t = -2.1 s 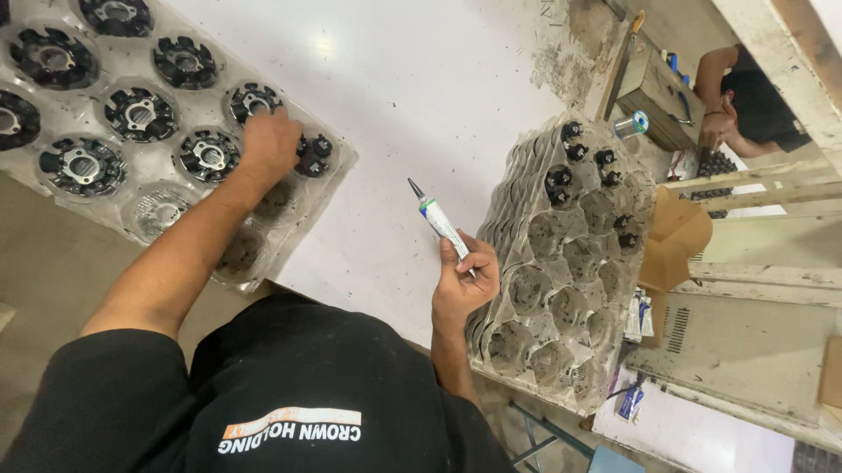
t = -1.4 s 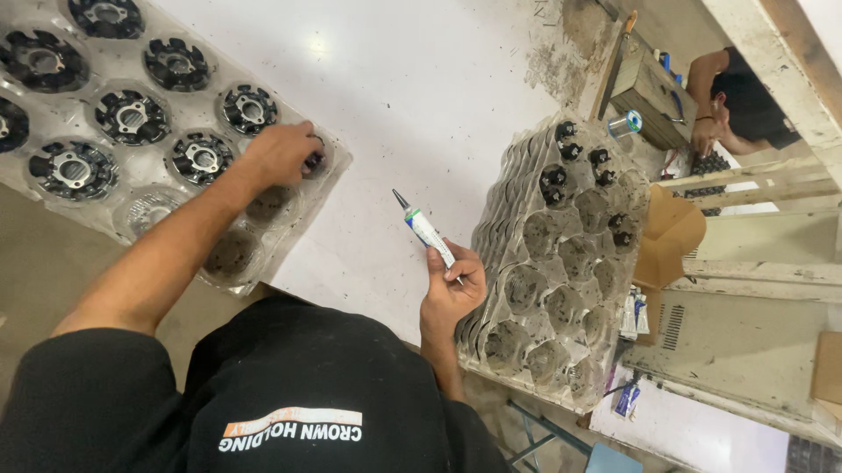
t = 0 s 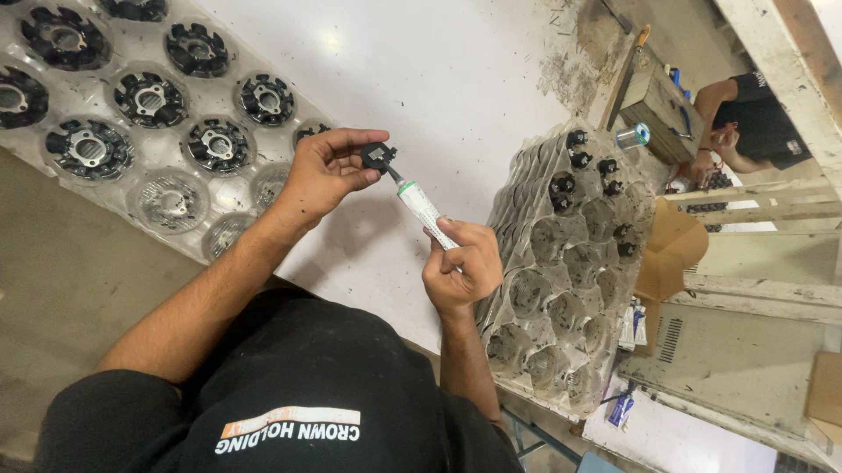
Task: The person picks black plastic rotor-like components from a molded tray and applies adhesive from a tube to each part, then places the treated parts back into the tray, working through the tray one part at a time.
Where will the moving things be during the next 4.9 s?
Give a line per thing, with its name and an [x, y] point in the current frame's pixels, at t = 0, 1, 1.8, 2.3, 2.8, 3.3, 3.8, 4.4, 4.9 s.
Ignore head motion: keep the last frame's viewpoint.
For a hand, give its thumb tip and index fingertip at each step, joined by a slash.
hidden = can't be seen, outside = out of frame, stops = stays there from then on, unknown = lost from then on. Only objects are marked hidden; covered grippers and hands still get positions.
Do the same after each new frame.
white adhesive tube: [422, 209] [436, 210] [434, 213] [435, 223] [432, 232] [413, 229] [419, 236] stops
small black plastic bobbin: [376, 156] [382, 171] [359, 154] [337, 149] [339, 158] stops
black rotor with metal hub: [266, 99] [266, 99] [266, 99] [266, 99] [266, 99] [266, 99] [266, 99] [274, 83] [280, 54]
left hand: [377, 176]/[385, 136] [371, 172]/[390, 158] [350, 163]/[362, 147] [328, 155]/[341, 144] [294, 143]/[298, 124] [225, 126]/[231, 103] [318, 157]/[307, 130] [277, 86]/[277, 53] [276, 49]/[274, 44]
right hand: [435, 230]/[450, 265] [444, 229]/[457, 265] [441, 231]/[457, 264] [444, 242]/[458, 268] [441, 249]/[455, 273] [424, 247]/[440, 270] [429, 255]/[444, 279] stops

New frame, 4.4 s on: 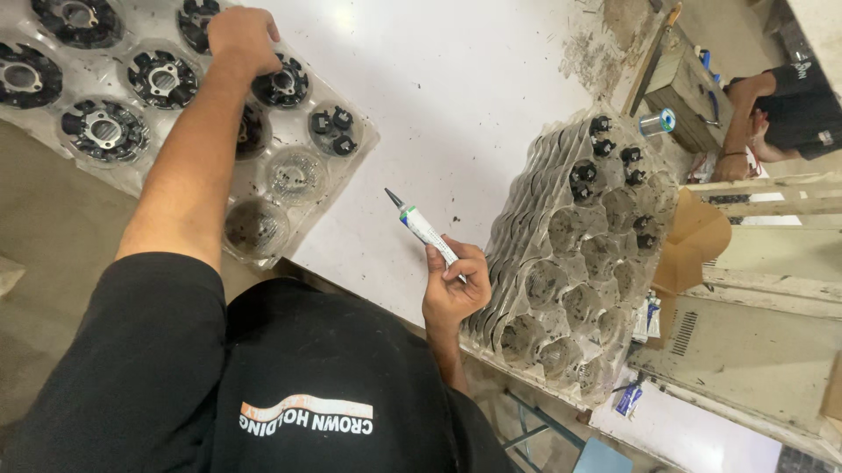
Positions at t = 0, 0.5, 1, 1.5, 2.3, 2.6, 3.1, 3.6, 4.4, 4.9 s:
white adhesive tube: [422, 229] [419, 229] [428, 207] [406, 215] [403, 214] [403, 219] [417, 208] [413, 214] [441, 228] [434, 216]
black rotor with metal hub: [280, 81] [287, 48] [302, 115] [345, 142] [350, 143] [349, 143] [340, 138] [347, 156] [299, 94] [296, 95]
black rotor with metal hub: [247, 130] [247, 130] [247, 130] [247, 130] [247, 130] [247, 130] [247, 130] [247, 130] [247, 130] [258, 146]
left hand: [282, 70]/[281, 35] [281, 31]/[279, 26] [299, 104]/[302, 75] [323, 128]/[356, 102] [331, 125]/[362, 102] [319, 119]/[358, 97] [292, 113]/[340, 103] [299, 121]/[353, 122] [316, 55]/[317, 49] [250, 142]/[255, 119]
right hand: [432, 249]/[447, 272] [429, 248]/[446, 272] [436, 229]/[457, 249] [416, 235]/[439, 271] [413, 236]/[432, 272] [412, 238]/[427, 277] [422, 228]/[440, 264] [422, 229]/[439, 265] [449, 248]/[465, 274] [444, 233]/[460, 255]

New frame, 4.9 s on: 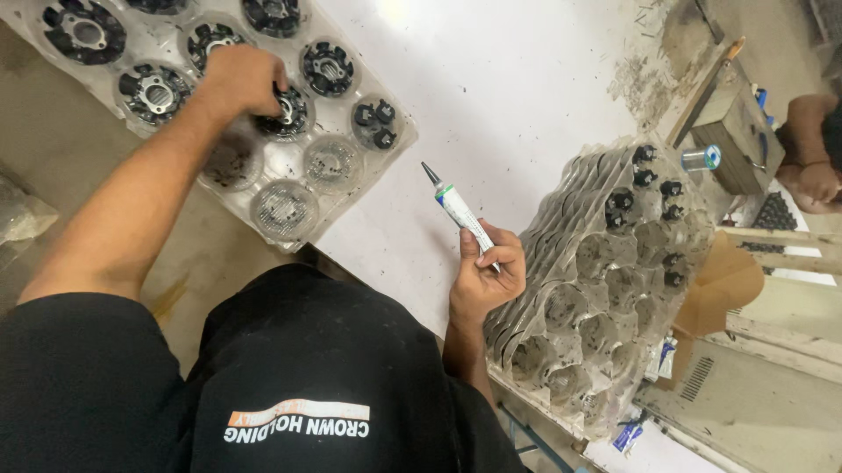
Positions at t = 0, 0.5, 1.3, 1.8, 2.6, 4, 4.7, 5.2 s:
white adhesive tube: [459, 213] [442, 200] [426, 127] [423, 154] [418, 162] [438, 194] [424, 198] [444, 177]
black rotor with metal hub: [280, 110] [254, 51] [315, 50] [313, 76] [339, 82] [282, 117] stops
black rotor with metal hub: [155, 95] [155, 95] [155, 95] [155, 95] [155, 95] [155, 95] [203, 112] [307, 132]
left hand: [276, 113]/[284, 91] [271, 53]/[244, 51] [321, 9]/outside [326, 38]/[369, 27] [315, 37]/[356, 27] [252, 80]/[258, 67] [236, 114]/[216, 103] [353, 137]/[322, 69]
right hand: [468, 233]/[481, 258] [452, 220]/[470, 243] [434, 147]/[451, 181] [433, 172]/[449, 207] [430, 182]/[442, 217] [449, 211]/[468, 230] [433, 216]/[455, 230] [457, 201]/[472, 209]

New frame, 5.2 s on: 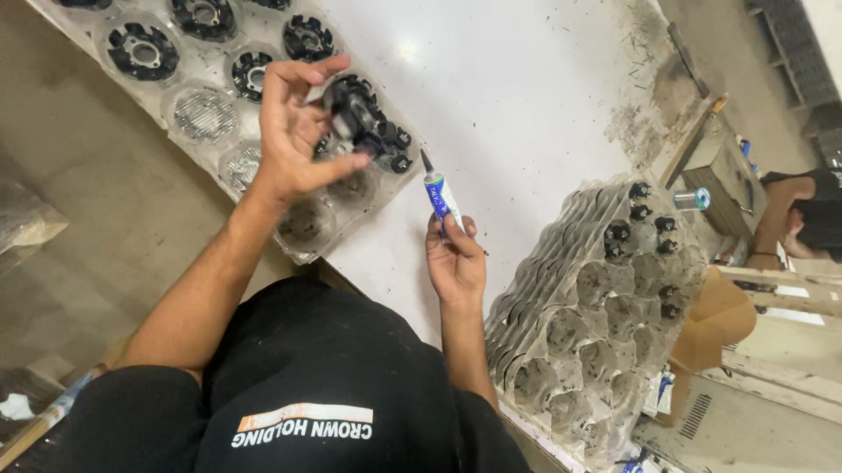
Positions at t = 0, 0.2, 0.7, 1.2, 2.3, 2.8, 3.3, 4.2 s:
white adhesive tube: [442, 200] [436, 198] [442, 209] [425, 212] [436, 213] [429, 217] [436, 224] [445, 228]
black rotor with metal hub: [354, 122] [361, 106] [410, 127] [398, 133] [389, 151] [381, 150] [188, 99] [186, 138]
left hand: [360, 155]/[336, 92] [330, 97]/[364, 57] [384, 106]/[417, 99] [374, 106]/[407, 100] [346, 112]/[391, 120] [337, 113]/[384, 121] [131, 70]/[171, 58] [241, 94]/[244, 80]
right hand: [454, 223]/[468, 232] [446, 220]/[465, 223] [447, 228]/[466, 262] [435, 233]/[446, 267] [449, 234]/[457, 272] [442, 237]/[451, 270] [445, 245]/[461, 269] [460, 243]/[477, 257]

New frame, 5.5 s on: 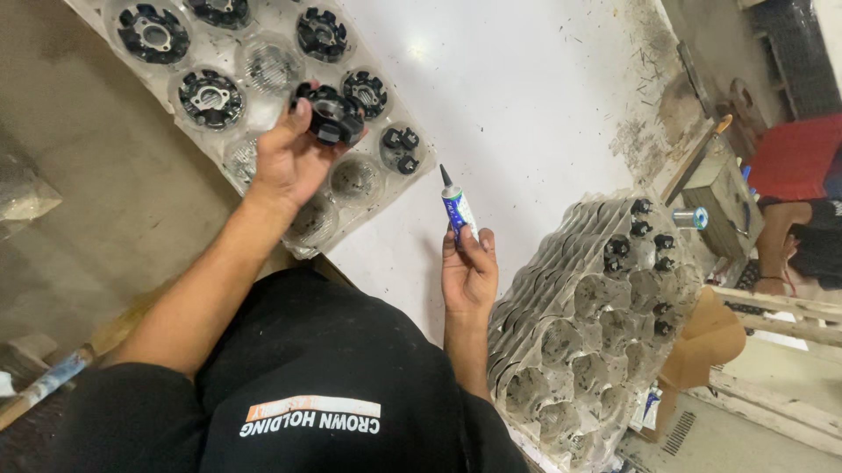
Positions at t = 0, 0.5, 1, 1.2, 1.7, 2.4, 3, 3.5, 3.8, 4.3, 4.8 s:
white adhesive tube: [458, 210] [447, 200] [437, 204] [433, 206] [431, 208] [444, 206] [437, 211] [453, 232] [449, 248] [445, 257] [417, 231]
black rotor with metal hub: [329, 114] [377, 108] [392, 127] [392, 130] [387, 133] [382, 145] [378, 149] [335, 154] [323, 195] [325, 205] [293, 147]
left hand: [303, 104]/[319, 88] [355, 86]/[387, 67] [377, 113]/[408, 97] [379, 114]/[410, 101] [369, 105]/[401, 95] [351, 116]/[390, 113] [349, 119]/[385, 121] [304, 125]/[341, 131] [301, 171]/[322, 170] [302, 178]/[319, 176] [279, 114]/[289, 118]
right hand: [469, 234]/[482, 246] [456, 218]/[479, 238] [447, 222]/[460, 255] [452, 231]/[458, 260] [449, 236]/[457, 263] [457, 224]/[466, 264] [452, 232]/[462, 267] [462, 245]/[478, 270] [457, 264]/[472, 282] [455, 270]/[470, 290] [426, 248]/[440, 270]

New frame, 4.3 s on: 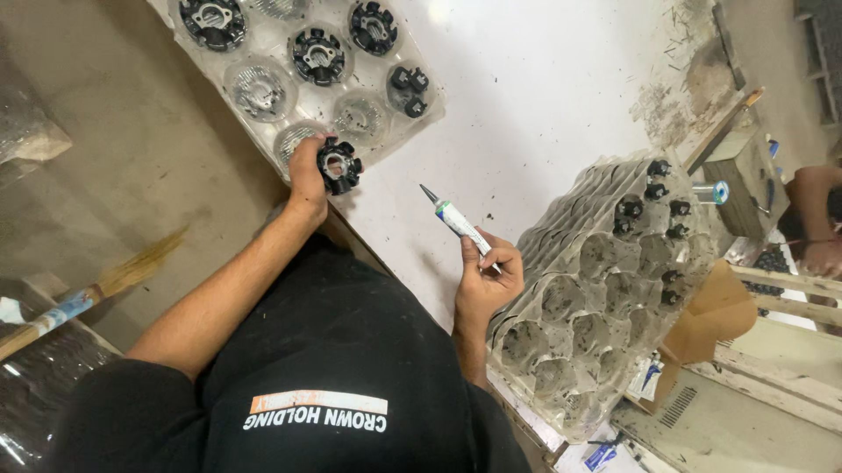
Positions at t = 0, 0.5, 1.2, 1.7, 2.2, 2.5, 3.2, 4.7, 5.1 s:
white adhesive tube: [459, 225] [432, 195] [402, 171] [409, 172] [406, 171] [412, 185] [428, 149] [375, 113] [375, 111]
black rotor with metal hub: [338, 166] [308, 101] [325, 59] [313, 54] [313, 54] [313, 54] hidden hidden hidden
left hand: [316, 138]/[333, 138] [296, 68]/[306, 74] [339, 45]/[343, 45] [324, 53]/[349, 49] [348, 43]/[364, 38] [362, 65]/[371, 40] [320, 40]/outside outside outside
right hand: [469, 239]/[483, 259] [440, 213]/[453, 236] [407, 191]/[419, 215] [412, 192]/[422, 216] [410, 188]/[419, 212] [414, 205]/[420, 231] [437, 174]/[446, 188] [389, 137]/[382, 176] [386, 133]/[384, 172]

